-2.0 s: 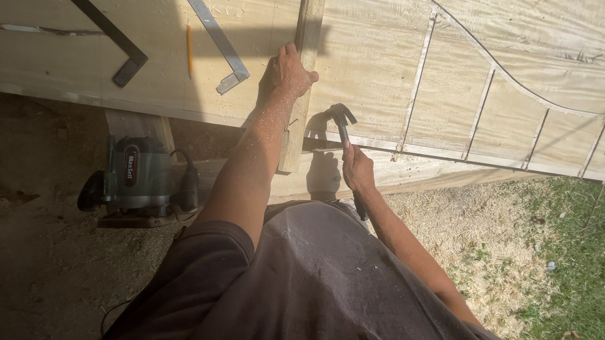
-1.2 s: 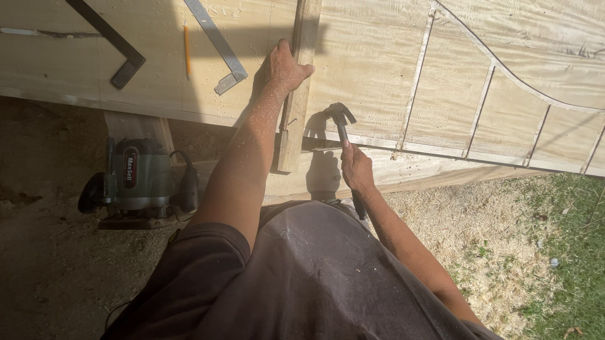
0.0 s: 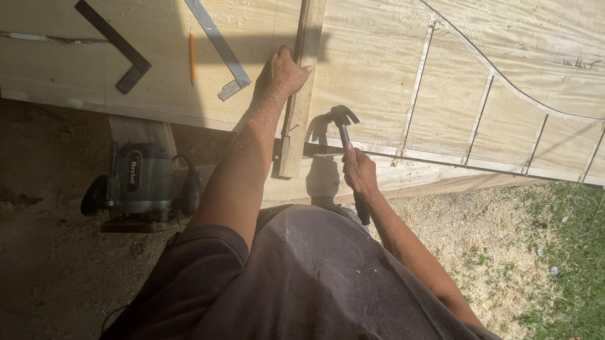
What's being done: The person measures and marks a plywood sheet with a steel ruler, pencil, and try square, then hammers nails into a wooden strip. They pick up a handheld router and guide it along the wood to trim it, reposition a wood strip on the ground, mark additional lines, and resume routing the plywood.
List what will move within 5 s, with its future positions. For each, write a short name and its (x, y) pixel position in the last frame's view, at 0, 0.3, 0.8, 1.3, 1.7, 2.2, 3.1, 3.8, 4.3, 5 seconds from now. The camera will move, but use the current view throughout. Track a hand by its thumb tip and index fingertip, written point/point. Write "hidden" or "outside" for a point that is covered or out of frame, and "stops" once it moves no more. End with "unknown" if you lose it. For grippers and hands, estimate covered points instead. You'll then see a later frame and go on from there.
claw hammer: (347, 145) (354, 120) outside (351, 5) (354, 107) (341, 156) (245, 117) (169, 70) stops
wooden strip with nails: (302, 83) (305, 76) (313, 71) (311, 72) (309, 75) (309, 62) (296, 43) stops
green handheld router: (142, 183) (142, 183) (142, 183) (142, 183) (142, 183) (142, 183) (142, 183) (168, 180) (179, 188) outside
left hand: (310, 69)/(288, 50) (314, 79)/(301, 24) (313, 59)/(313, 33) (316, 62)/(317, 34) (314, 77)/(312, 37) (301, 96)/(306, 68) (233, 127)/(226, 120) (178, 151)/(166, 163) (178, 183)/(187, 186) (307, 186)/(318, 165)
right hand: (350, 143)/(345, 164) (358, 120)/(350, 142) (390, 14)/(374, 43) (356, 30)/(352, 56) (360, 115)/(355, 138) (350, 153)/(348, 160) (271, 118)/(274, 108) (235, 141)/(257, 139) (247, 177)/(254, 174) (333, 283)/(326, 284)

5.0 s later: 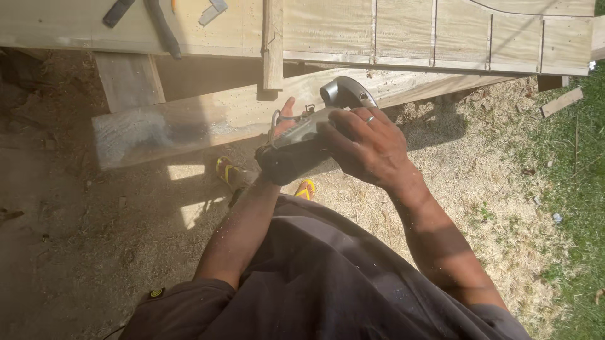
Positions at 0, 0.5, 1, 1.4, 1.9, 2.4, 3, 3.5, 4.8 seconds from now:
green handheld router: (312, 142) (355, 132) (344, 50) outside outside outside outside outside outside
left hand: (294, 113)/(302, 103) (320, 96)/(346, 113) (298, 88)/(297, 93) (291, 39)/(286, 36) outside outside outside outside outside
right hand: (329, 142)/(321, 124) (377, 120)/(375, 104) (372, 43)/(376, 22) outside outside outside outside outside outside

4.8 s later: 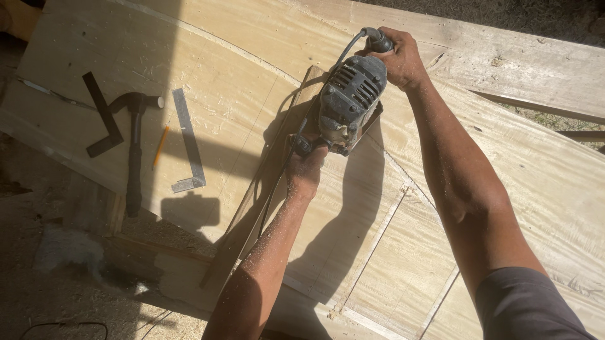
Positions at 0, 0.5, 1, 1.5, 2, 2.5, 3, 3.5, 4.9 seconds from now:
green handheld router: (350, 99) (350, 99) (354, 107) (353, 110) (347, 121) (343, 131) (338, 143) (332, 159) (316, 185)
left hand: (324, 148)/(316, 140) (326, 148)/(315, 141) (326, 148)/(318, 142) (324, 153)/(318, 148) (319, 161)/(316, 153) (316, 177)/(315, 174) (312, 185)/(310, 182) (307, 196)/(306, 190) (294, 220)/(294, 213)
right hand: (361, 58)/(368, 50) (360, 57)/(367, 50) (370, 63)/(374, 57) (369, 68)/(376, 62) (366, 77)/(371, 71) (360, 91)/(364, 85) (352, 104)/(356, 97) (348, 121)/(352, 116) (332, 154)/(334, 145)

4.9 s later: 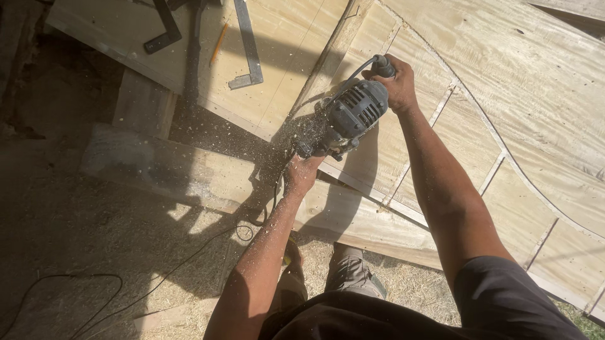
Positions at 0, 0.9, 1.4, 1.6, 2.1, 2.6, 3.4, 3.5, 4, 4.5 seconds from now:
green handheld router: (350, 113) (341, 132) (336, 140) (334, 143) (329, 151) (325, 158) (309, 184) (295, 203) (194, 245) (167, 216)
left hand: (325, 153)/(324, 148) (318, 165)/(311, 156) (313, 175)/(297, 161) (312, 177)/(295, 161) (310, 183)/(295, 169) (307, 186)/(289, 170) (290, 205)/(276, 192) (279, 219)/(267, 206) (185, 246)/(183, 246) (159, 218)/(161, 222)
right hand: (371, 78)/(372, 69) (362, 92)/(363, 84) (359, 98)/(362, 94) (360, 102)/(361, 97) (355, 108)/(356, 102) (351, 113)/(351, 107) (336, 138)/(335, 129) (326, 156)/(326, 144) (214, 199)/(232, 188) (207, 176)/(224, 179)

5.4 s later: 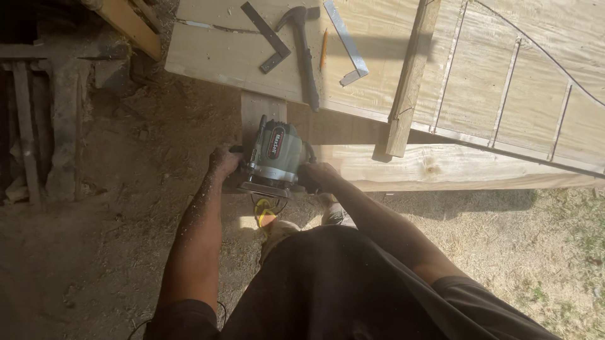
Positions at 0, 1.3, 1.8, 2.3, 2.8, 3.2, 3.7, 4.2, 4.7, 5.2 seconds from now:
claw hammer: (304, 55) (304, 55) (304, 55) (304, 55) (304, 55) (304, 55) (306, 49) (308, 44) (249, 165) outside
wooden strip with nails: (413, 68) (413, 68) (413, 68) (418, 56) (385, 54) (322, 64) (236, 90) (238, 121) (214, 248) outside
green handheld router: (274, 158) (261, 160) stops
left hand: (247, 152)/(241, 142) (339, 135)/(332, 125) (357, 133)/(354, 117) (355, 137)/(361, 117) (363, 122)/(345, 116) (316, 145)/(315, 142) (274, 161)/(277, 137) (280, 158)/(275, 140) (266, 219)/(258, 217) outside
right hand: (300, 186)/(297, 180) (366, 154)/(368, 164) (371, 144)/(373, 149) (377, 132)/(376, 137) (353, 154)/(352, 140) (329, 120)/(333, 106) (304, 83)/(322, 83) (313, 88)/(315, 90) (237, 150)/(248, 149) (243, 320)/(256, 308)

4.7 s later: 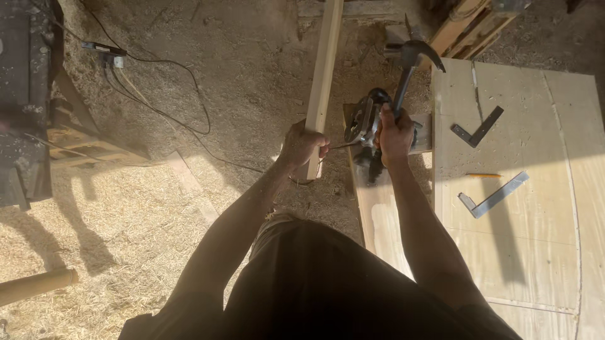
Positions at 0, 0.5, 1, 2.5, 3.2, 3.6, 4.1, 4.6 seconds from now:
claw hammer: (398, 99) (212, 126) (56, 198) (52, 240) (23, 218) (3, 186) (4, 193) outside
wooden strip with nails: (322, 80) (154, 130) (59, 208) (61, 209) (83, 218) (97, 220) (91, 231) (81, 224)
left hand: (324, 139)/(323, 135) (201, 193)/(202, 183) (116, 234)/(132, 220) (123, 234)/(111, 235) (130, 247)/(120, 255) (123, 251)/(137, 262) (115, 259)/(143, 268) (108, 252)/(127, 260)
right hand: (386, 108)/(386, 118) (233, 126)/(241, 138) (110, 177)/(129, 188) (110, 224)/(133, 219) (81, 212)/(100, 213) (64, 175)/(87, 182) (54, 184)/(85, 184) (25, 177)/(47, 171)

